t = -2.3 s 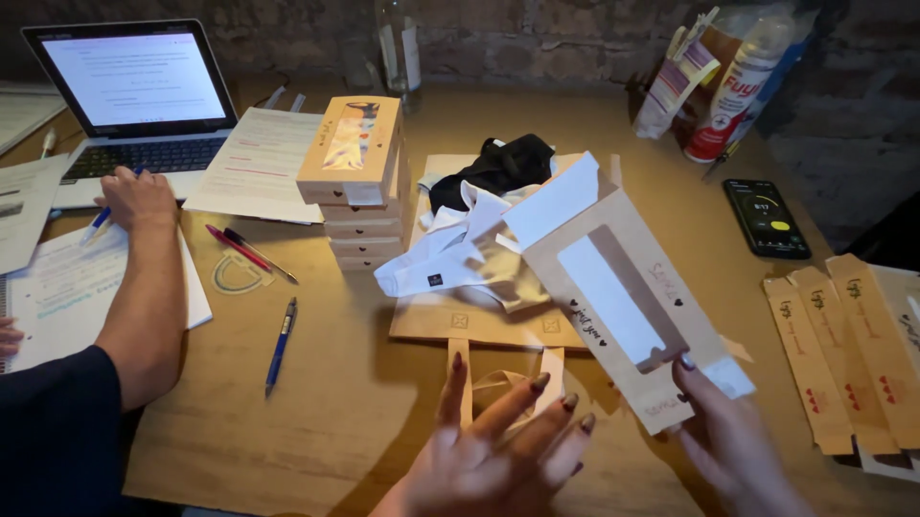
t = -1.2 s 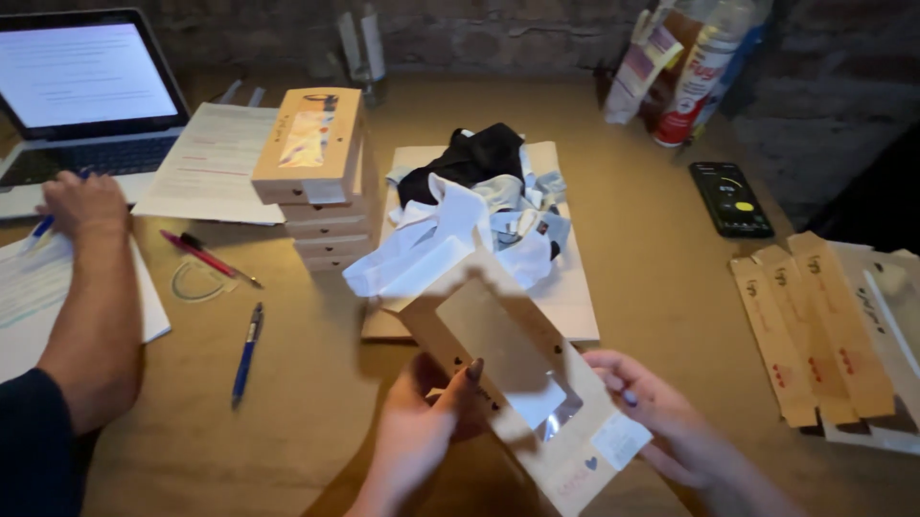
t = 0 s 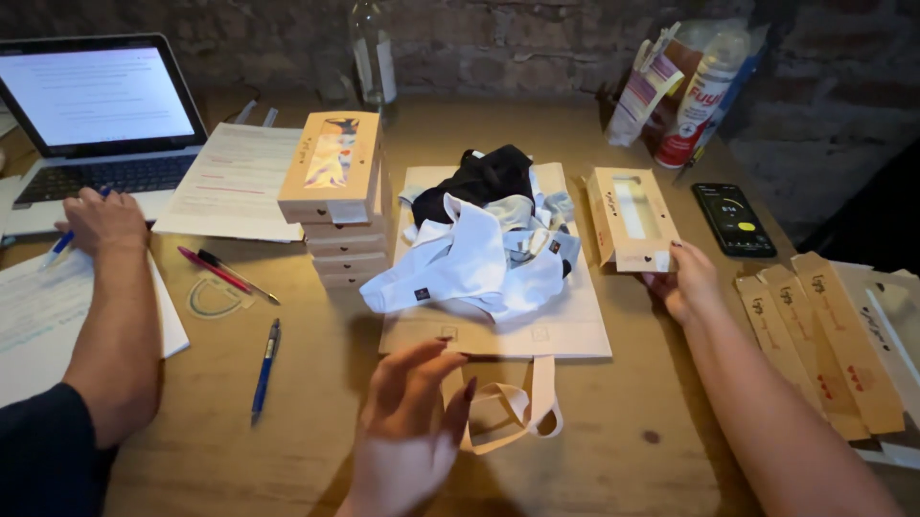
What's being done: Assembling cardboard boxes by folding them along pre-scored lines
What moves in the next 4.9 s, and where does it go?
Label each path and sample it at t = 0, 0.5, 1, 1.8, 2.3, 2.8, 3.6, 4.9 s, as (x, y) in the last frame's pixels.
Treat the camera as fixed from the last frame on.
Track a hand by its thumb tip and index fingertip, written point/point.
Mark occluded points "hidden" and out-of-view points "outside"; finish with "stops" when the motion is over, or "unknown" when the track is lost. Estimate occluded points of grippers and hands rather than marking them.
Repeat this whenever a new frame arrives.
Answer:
kraft cardboard window box: (632, 215) (637, 269) stops
kraft cardboard window box: (871, 342) (871, 342) (911, 355) (872, 303) (638, 212) (647, 257) stops
kraft cardboard window box: (811, 352) (811, 352) (811, 352) (811, 352) (811, 352) (811, 352) (867, 351) (631, 195)
left hand: (466, 389)/(460, 358) (469, 396)/(472, 376) (463, 398)/(485, 387) (477, 395)/(478, 391) (473, 399)/(475, 392) (472, 404)/(477, 394) (494, 407)/(502, 402) (499, 416)/(503, 421)
right hand: (669, 247)/(672, 237) (670, 272)/(699, 232) (873, 368)/outside (825, 316)/(907, 242) (620, 232)/(656, 192) (656, 256)/(690, 200) (816, 395)/(900, 346) (629, 260)/(615, 217)

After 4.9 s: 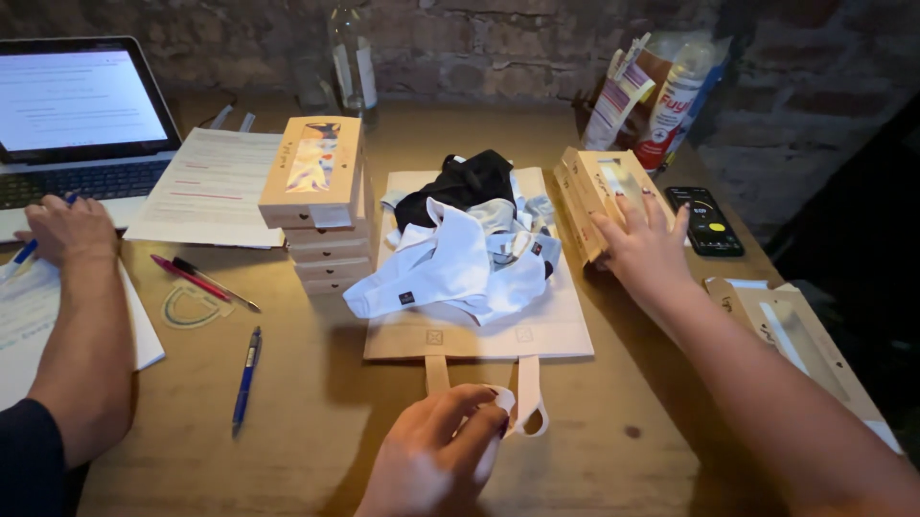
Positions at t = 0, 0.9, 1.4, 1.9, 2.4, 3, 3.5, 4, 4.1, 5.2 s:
kraft cardboard window box: (798, 345) (791, 351) (789, 348) (716, 355) (568, 435) (574, 460) (574, 449) (568, 446) (565, 447) (557, 454)
left hand: (493, 414)/(498, 419) (505, 425)/(512, 419) (509, 424)/(510, 418) (545, 470)/(555, 412) (530, 443)/(498, 358) (524, 448)/(511, 405) (529, 444)/(521, 403) (524, 429)/(520, 359) (519, 427)/(519, 365) (512, 424)/(513, 363)
right hand: (611, 259)/(596, 217) (762, 367)/(818, 320) (764, 380)/(814, 319) (687, 456)/(734, 347) (586, 503)/(630, 393) (599, 401)/(584, 379) (610, 371)/(604, 346) (602, 381)/(583, 370) (597, 389)/(581, 369) (604, 375)/(583, 369)

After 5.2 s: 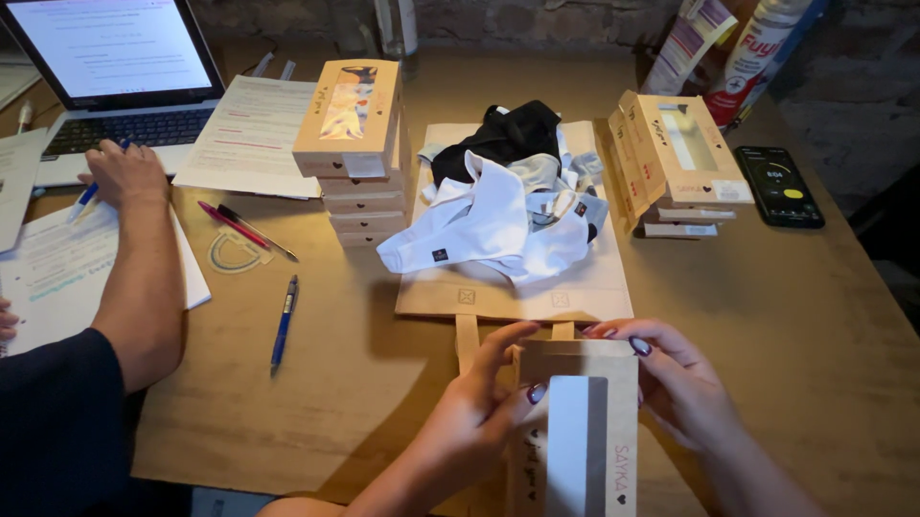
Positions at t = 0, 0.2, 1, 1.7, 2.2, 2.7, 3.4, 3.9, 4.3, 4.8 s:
kraft cardboard window box: (575, 431) (575, 433) (571, 433) (507, 305) (587, 322) (654, 400) (622, 398) (630, 406) (624, 414) (599, 419)
left hand: (535, 392)/(540, 330) (530, 393)/(543, 345) (523, 380)/(527, 351) (406, 319)/(377, 290) (523, 376)/(507, 339) (584, 467)/(539, 338) (574, 444)/(549, 355) (556, 421)/(567, 379) (564, 446)/(555, 378) (551, 422)/(571, 392)
right hand: (639, 350)/(617, 342) (639, 352)/(616, 343) (625, 363)/(604, 344) (627, 393)/(639, 399) (730, 358)/(719, 360) (719, 488)/(723, 473) (735, 413)/(741, 349) (709, 418)/(688, 397) (716, 390)/(721, 365) (665, 433)/(664, 408)

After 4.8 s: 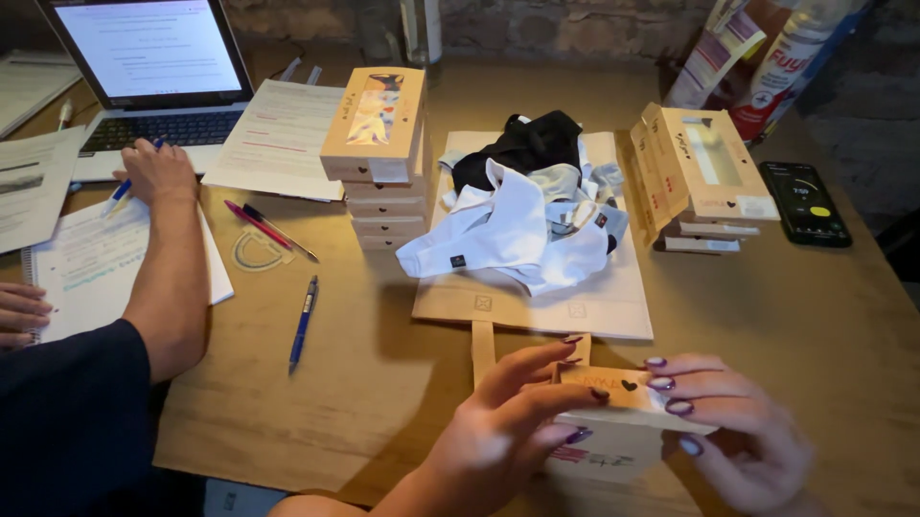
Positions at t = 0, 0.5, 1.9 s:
left hand: (567, 423)/(588, 395) (556, 427)/(590, 404) (550, 429)/(577, 409)
right hand: (682, 441)/(682, 415) (719, 437)/(689, 420) (728, 427)/(679, 423)

